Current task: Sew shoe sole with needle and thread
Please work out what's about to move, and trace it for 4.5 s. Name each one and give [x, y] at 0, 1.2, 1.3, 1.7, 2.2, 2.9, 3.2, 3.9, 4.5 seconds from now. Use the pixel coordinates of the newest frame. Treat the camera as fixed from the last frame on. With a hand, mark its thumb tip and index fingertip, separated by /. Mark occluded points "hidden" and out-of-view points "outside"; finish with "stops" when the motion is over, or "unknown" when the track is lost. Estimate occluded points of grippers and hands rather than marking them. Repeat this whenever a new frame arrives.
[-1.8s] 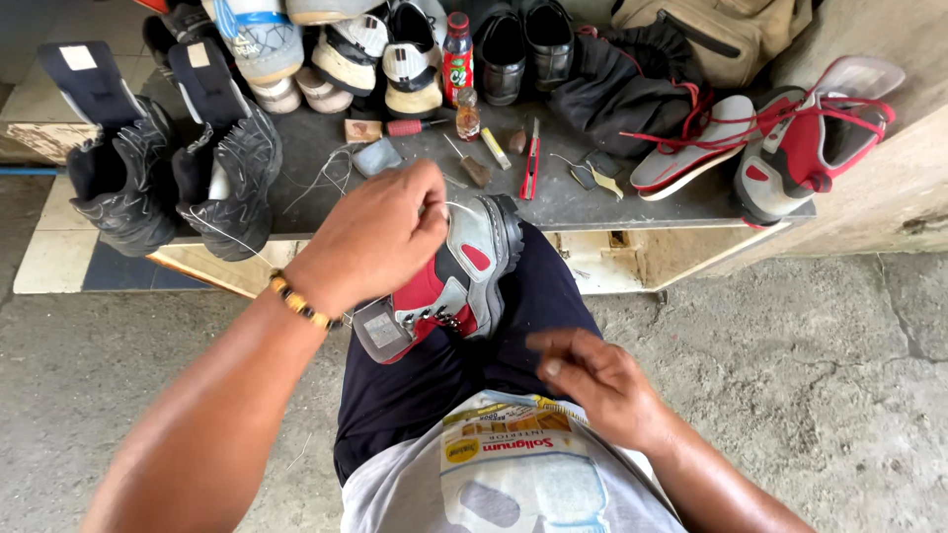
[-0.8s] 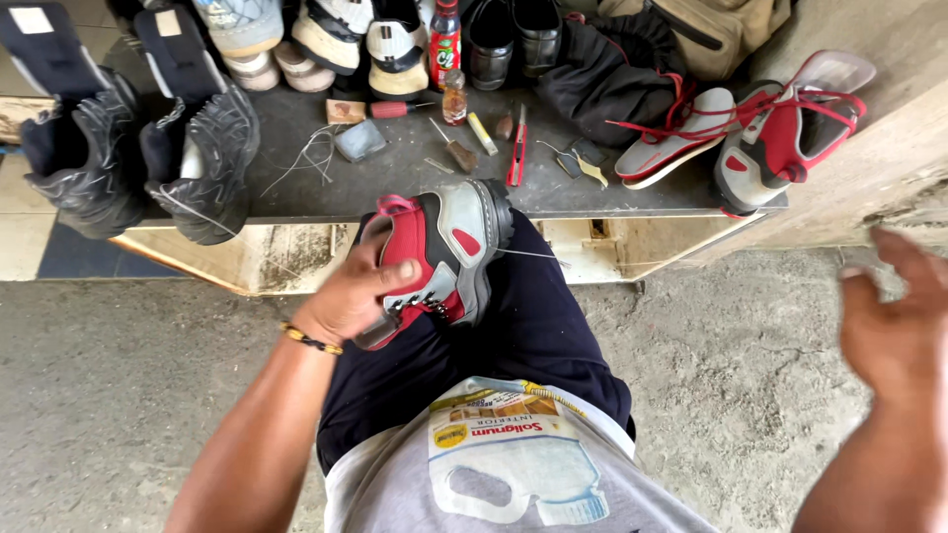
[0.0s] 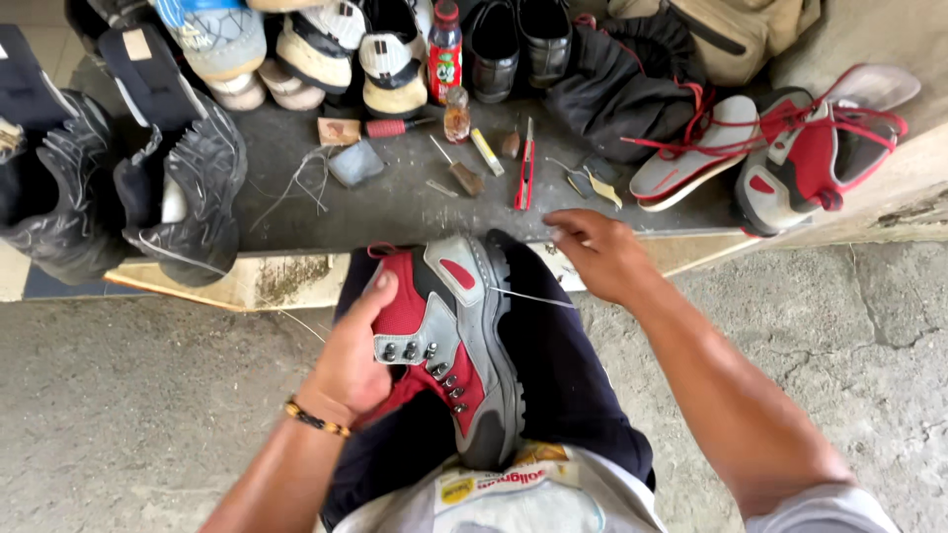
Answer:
red and grey hiking boot without laces: [444, 343] [454, 299] [454, 296] [453, 292] [454, 284] [449, 276] [447, 279] [445, 280] [447, 289]
wooden-handled stitching awl: [461, 173] [544, 271] [539, 272] [534, 265] [532, 261] [526, 264] [522, 261] [514, 256] [516, 244]
left hand: [390, 273]/[414, 267] [438, 307]/[447, 302] [438, 307]/[448, 299] [426, 305]/[434, 296] [433, 294]/[443, 286] [432, 297]/[454, 296] [440, 304]/[437, 302] [448, 303]/[462, 292] [446, 312]/[457, 297]
right hand: [558, 232]/[545, 212] [544, 288]/[519, 262] [541, 289]/[516, 266] [535, 281]/[513, 259] [538, 275]/[511, 257] [535, 285]/[509, 267] [530, 280]/[505, 270] [520, 277]/[504, 271] [526, 264]/[496, 257]

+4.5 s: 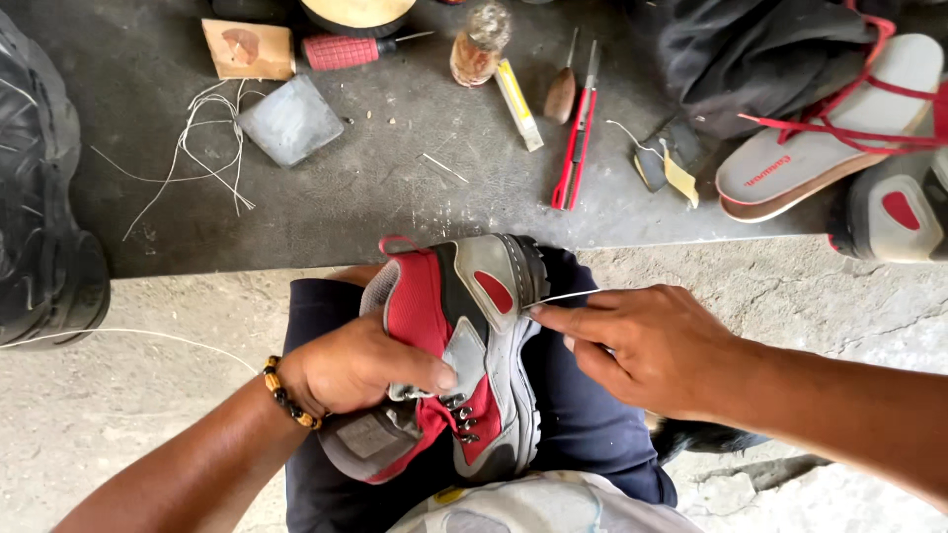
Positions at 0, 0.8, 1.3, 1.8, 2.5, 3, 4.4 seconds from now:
red and grey hiking boot without laces: [458, 357] [449, 346] [430, 447] outside [477, 480] [477, 427] [465, 444]
wooden-handled stitching awl: [572, 329] [545, 322] [558, 416] [568, 356] [553, 369] [571, 361] [659, 374]
long white sewing thread: [566, 296] [566, 296] [566, 296] [347, 391] [254, 372] [264, 348] [503, 240]
left hand: [456, 387]/[466, 347] [451, 368]/[478, 330] [392, 473]/[389, 423] outside [456, 461]/[458, 404] [443, 411]/[431, 370] [272, 491]/[258, 428]
right hand: [575, 336]/[530, 314] [546, 335]/[521, 310] [541, 422]/[536, 399] [565, 361]/[571, 340] [537, 382]/[564, 357] [538, 381]/[596, 357] [656, 353]/[638, 355]

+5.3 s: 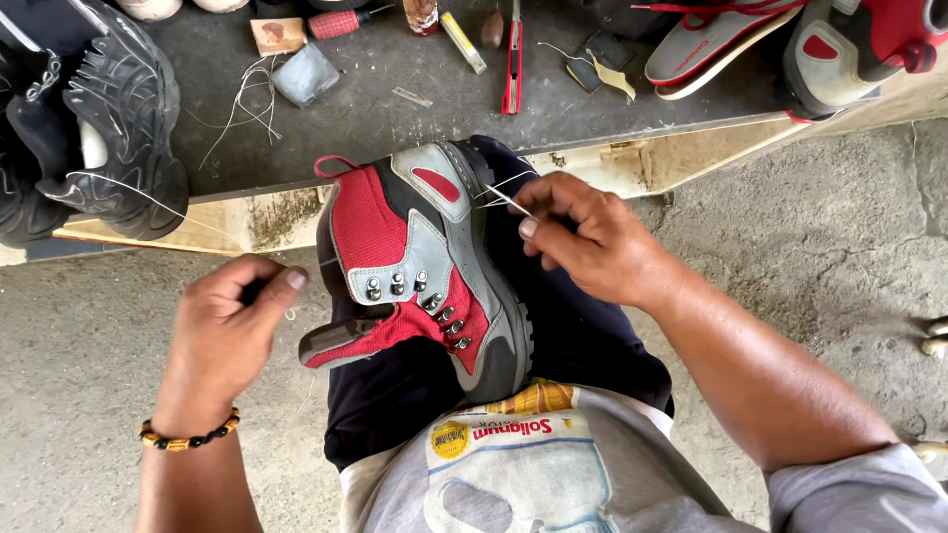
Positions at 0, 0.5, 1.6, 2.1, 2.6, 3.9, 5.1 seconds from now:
red and grey hiking boot without laces: [430, 269] [430, 269] [430, 269] [430, 269] [430, 269] [432, 267] [405, 322]
wooden-handled stitching awl: [542, 219] [543, 200] [698, 228] [612, 243] [524, 225] [566, 259] [521, 285]
long white sewing thread: [499, 194] [492, 194] [551, 190] [529, 210] [500, 204] [517, 195] [528, 227]
left hand: [303, 278]/[299, 293] [246, 268]/[243, 297] [230, 283]/[231, 300] [285, 309]/[288, 280] [310, 296]/[301, 294] [440, 320]/[441, 253] [402, 324]/[425, 300]
right hand: [531, 227]/[518, 216] [535, 197]/[514, 185] [693, 225]/[670, 201] [680, 204]/[652, 166] [495, 220]/[534, 243] [558, 267]/[535, 238] [525, 289]/[485, 263]

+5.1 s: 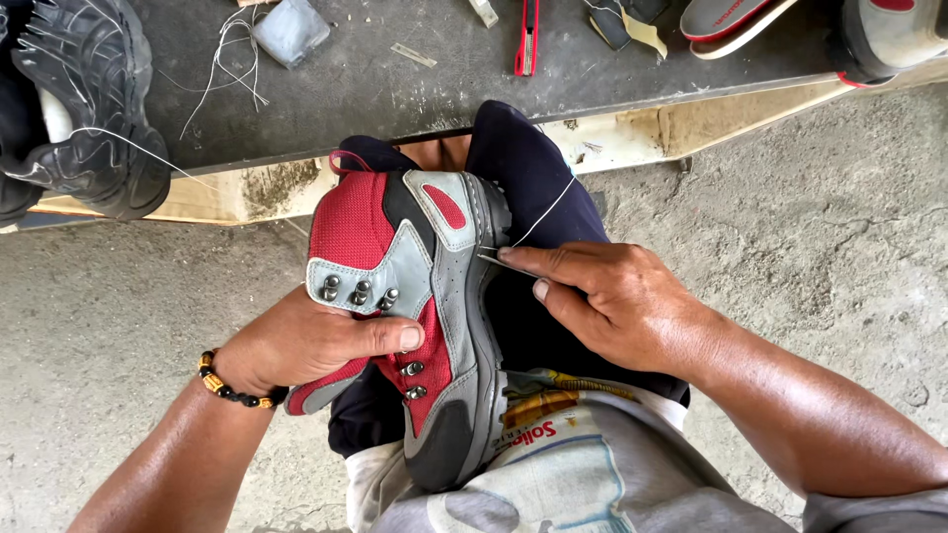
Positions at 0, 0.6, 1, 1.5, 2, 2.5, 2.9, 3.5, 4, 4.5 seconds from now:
red and grey hiking boot without laces: [412, 314] [408, 309] [406, 305] [414, 308] [421, 303] [418, 304] [426, 301] [429, 310] [428, 304] [423, 312]
wooden-handled stitching awl: [539, 278] [526, 266] [511, 259] [497, 261] [523, 232] [505, 233] [498, 232] [512, 239] [557, 275] [550, 261]
long white sewing thread: [545, 213] [545, 213] [545, 213] [545, 213] [545, 213] [261, 261] [229, 224] [258, 243] [515, 219] [506, 230]
left hand: [410, 319]/[433, 292] [410, 325]/[435, 300] [411, 321]/[427, 305] [422, 324]/[442, 287] [382, 277]/[396, 233] [221, 249]/[247, 243] [409, 260]/[411, 238] [408, 261]/[412, 232] [375, 254]/[361, 250] [178, 250]/[180, 241]
right hand: [544, 283]/[500, 254] [539, 269]/[491, 254] [519, 263]/[485, 252] [497, 267]/[498, 269] [509, 246]/[511, 232] [518, 241]/[519, 228] [496, 248]/[511, 233] [491, 253]/[527, 233] [543, 271]/[542, 286] [542, 262]/[524, 253]

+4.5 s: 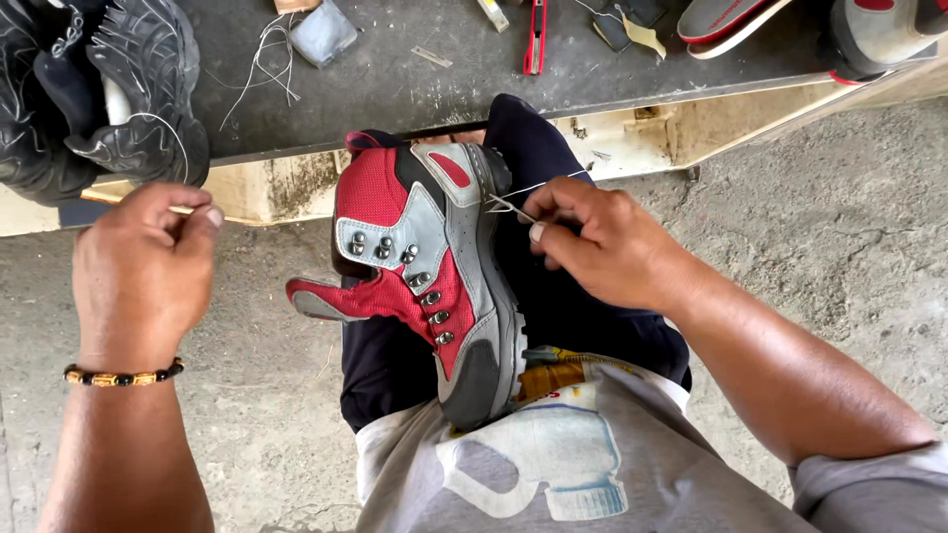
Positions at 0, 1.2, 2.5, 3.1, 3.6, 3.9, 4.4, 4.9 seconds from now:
wooden-handled stitching awl: [551, 227] [886, 282] [596, 214] [540, 235] [541, 236] [537, 237] [517, 225] [525, 220]
left hand: [217, 212]/[218, 205] [214, 245]/[226, 256] [307, 184]/[301, 178] [422, 279]/[429, 255] [425, 281]/[437, 255] [421, 284]/[438, 266] [418, 276]/[443, 247] [364, 246]/[371, 201]
right hand: [543, 227]/[526, 219] [888, 261]/[906, 240] [581, 227]/[563, 207] [542, 243]/[508, 212] [547, 242]/[509, 216] [541, 236]/[500, 219] [521, 229]/[491, 221] [508, 224]/[504, 214]

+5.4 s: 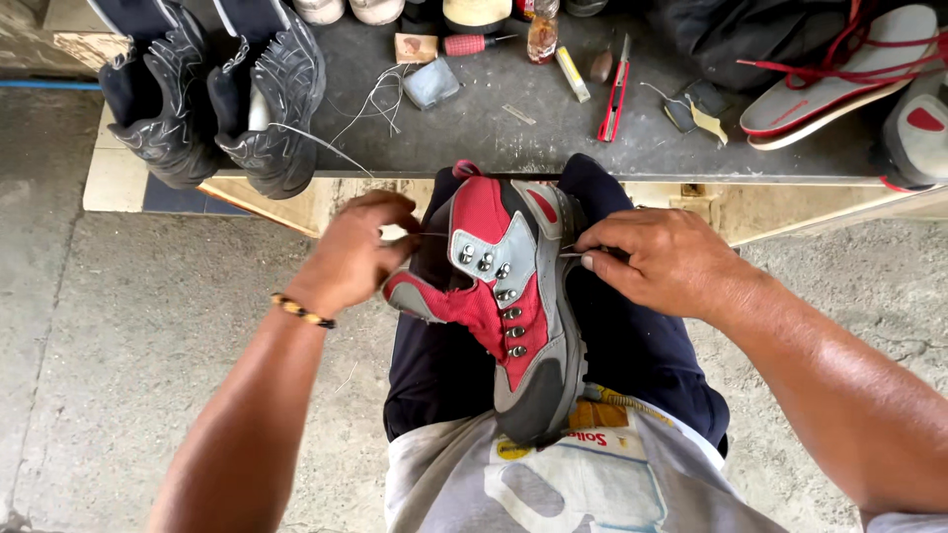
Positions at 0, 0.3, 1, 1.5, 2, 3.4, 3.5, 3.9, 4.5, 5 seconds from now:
wooden-handled stitching awl: [600, 255] [584, 261] [581, 265] [609, 273] [609, 280] [930, 360] [723, 322] [601, 287] [643, 273] [646, 316]
long white sewing thread: [415, 234] [410, 236] [376, 208] [578, 247] [580, 253] [638, 264] [629, 263] [583, 268] [586, 259] [615, 252]
left hand: [409, 239]/[417, 221] [382, 218]/[392, 227] [499, 270]/[506, 254] [470, 267]/[464, 263] [344, 212]/[329, 246] [412, 258]/[419, 253] [417, 261]/[423, 262] [409, 244]/[374, 252] [366, 214]/[350, 227] [481, 283]/[490, 241]
right hand: [586, 256]/[584, 246] [583, 263]/[584, 253] [571, 276]/[589, 266] [583, 289]/[602, 282] [606, 279]/[591, 275] outside/[946, 323] [773, 280]/[740, 275] [581, 286]/[615, 308] [621, 273]/[618, 264] [615, 313]/[605, 305]

